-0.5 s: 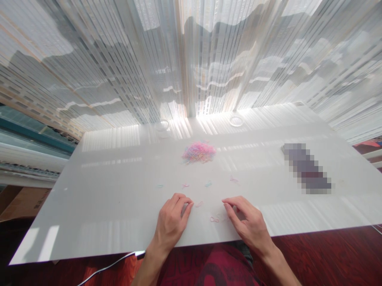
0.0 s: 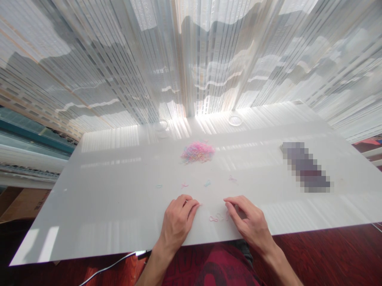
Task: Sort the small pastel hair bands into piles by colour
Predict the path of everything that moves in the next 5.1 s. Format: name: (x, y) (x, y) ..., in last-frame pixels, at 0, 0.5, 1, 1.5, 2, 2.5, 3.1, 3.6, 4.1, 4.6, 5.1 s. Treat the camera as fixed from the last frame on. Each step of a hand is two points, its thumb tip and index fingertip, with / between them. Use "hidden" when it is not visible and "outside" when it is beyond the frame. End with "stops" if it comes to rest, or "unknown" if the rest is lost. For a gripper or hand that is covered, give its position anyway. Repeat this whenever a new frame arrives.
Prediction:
pink hair band: (200, 204) (186, 193) (184, 194) (181, 186) (185, 186) (184, 187) (184, 187) (184, 187) (184, 187) (184, 187) hidden
pink hair band: (213, 218) (213, 218) (213, 218) (213, 218) (213, 218) (213, 218) (213, 218) (213, 218) (212, 219) (204, 213) (184, 188)
left hand: (195, 204)/(198, 205) (186, 194)/(185, 193) (183, 195)/(181, 196) (178, 189)/(180, 188) (180, 186)/(184, 186) (178, 187)/(181, 182) (182, 189)/(184, 185) (177, 192)/(182, 186) (208, 221)/(210, 216) (199, 211)/(202, 213) (180, 186)/(182, 187)
right hand: (229, 204)/(224, 204) (229, 203)/(224, 204) (228, 203)/(223, 204) (228, 203)/(224, 203) (228, 203)/(224, 203) (229, 203)/(224, 203) (228, 203)/(224, 202) (229, 202)/(224, 203) (229, 214)/(224, 212) stops

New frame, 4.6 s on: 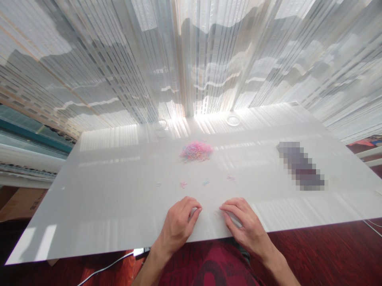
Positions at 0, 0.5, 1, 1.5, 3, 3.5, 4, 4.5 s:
pink hair band: (202, 209) (182, 185) (183, 183) (187, 189) stops
pale pink hair band: hidden hidden hidden hidden hidden (182, 185) (221, 175) (232, 175)
left hand: (197, 208)/(200, 211) (179, 185)/(180, 186) (179, 186)/(179, 186) (174, 192)/(176, 191) (182, 197)/(183, 189) (179, 185)/(180, 186) (218, 175)/(219, 176) (229, 174)/(229, 175)

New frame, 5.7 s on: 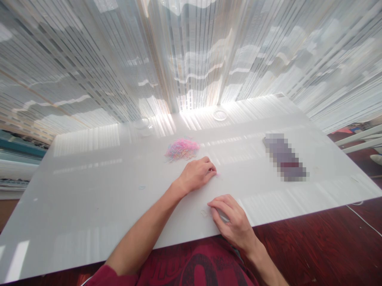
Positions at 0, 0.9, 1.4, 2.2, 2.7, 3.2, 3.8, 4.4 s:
left hand: (213, 172)/(213, 174) (169, 179)/(170, 182) (168, 194)/(172, 196) (174, 208)/(177, 209) (176, 208)/(178, 205) (170, 192)/(173, 190) (169, 193)/(168, 187) (167, 187)/(168, 186)
right hand: (215, 208)/(209, 208) (214, 208)/(208, 207) (212, 209)/(205, 207) (195, 215)/(191, 202) (187, 205)/(184, 208) (189, 191)/(187, 193) (195, 192)/(193, 191) (187, 189)/(185, 191)

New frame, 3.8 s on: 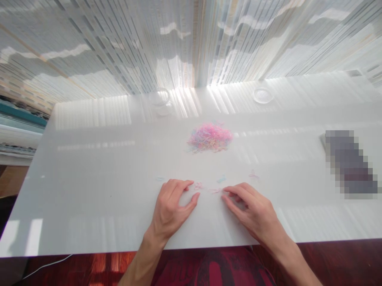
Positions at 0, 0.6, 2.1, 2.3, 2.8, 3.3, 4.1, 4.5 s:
lilac-pink hair band: (215, 191) (210, 189) (215, 186) (243, 180) (245, 174) (247, 174) (250, 175) (250, 187)
left hand: (194, 192)/(193, 185) (191, 184)/(193, 183) (210, 187)/(213, 186) (235, 180)/(238, 181) (238, 178)/(242, 177) (243, 180)/(246, 172) (240, 171)/(244, 172) (244, 183)/(246, 184)
right hand: (228, 196)/(224, 194) (217, 190)/(213, 192) (262, 200)/(258, 195) (267, 195)/(265, 187) (264, 180)/(261, 171) (263, 178)/(257, 172) (263, 179)/(258, 170) (265, 178)/(262, 171)

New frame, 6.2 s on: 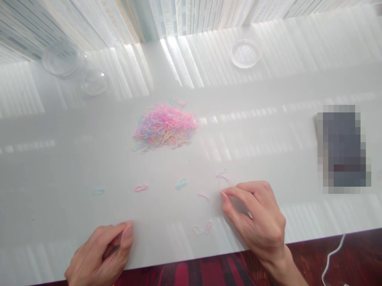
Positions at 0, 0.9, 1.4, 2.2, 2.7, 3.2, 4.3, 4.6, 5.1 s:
pale pink hair band: (220, 191) (184, 197) (139, 191) (138, 189) (139, 189) (141, 191) hidden hidden (138, 189)
left hand: (126, 221)/(127, 230) (127, 223)/(130, 228) (121, 230)/(126, 233) (118, 206)/(116, 195) (131, 197)/(134, 183) (131, 198)/(135, 189) (147, 194)/(151, 187) (137, 194)/(139, 185) (195, 201)/(201, 193)
right hand: (229, 190)/(226, 193) (196, 204)/(190, 208) (147, 196)/(141, 196) (148, 203)/(144, 204) (154, 195)/(144, 186) (149, 196)/(145, 190) (210, 202)/(204, 203) (221, 198)/(219, 200) (218, 203)/(216, 197)

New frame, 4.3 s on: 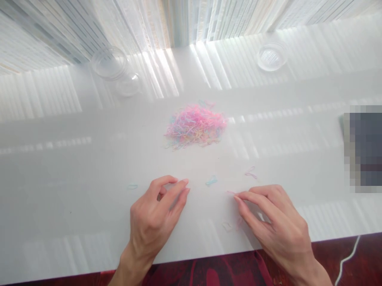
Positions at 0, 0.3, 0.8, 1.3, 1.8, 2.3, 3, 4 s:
lilac-pink hair band: (230, 192) (230, 192) (237, 193) (235, 192) (242, 191) stops
left hand: (179, 190)/(184, 183) (169, 189)/(173, 181) (230, 197)/(234, 189) (227, 199)/(230, 196) (194, 195)/(199, 193) (157, 192)/(160, 189) (234, 193)/(243, 187) (237, 192)/(242, 194)
right hand: (243, 198)/(238, 199) (254, 194)/(253, 196) (250, 199)/(249, 193) (250, 201)/(251, 195) (254, 199)/(255, 197) (253, 198)/(253, 200) (271, 192)/(268, 190) (274, 193)/(271, 189)

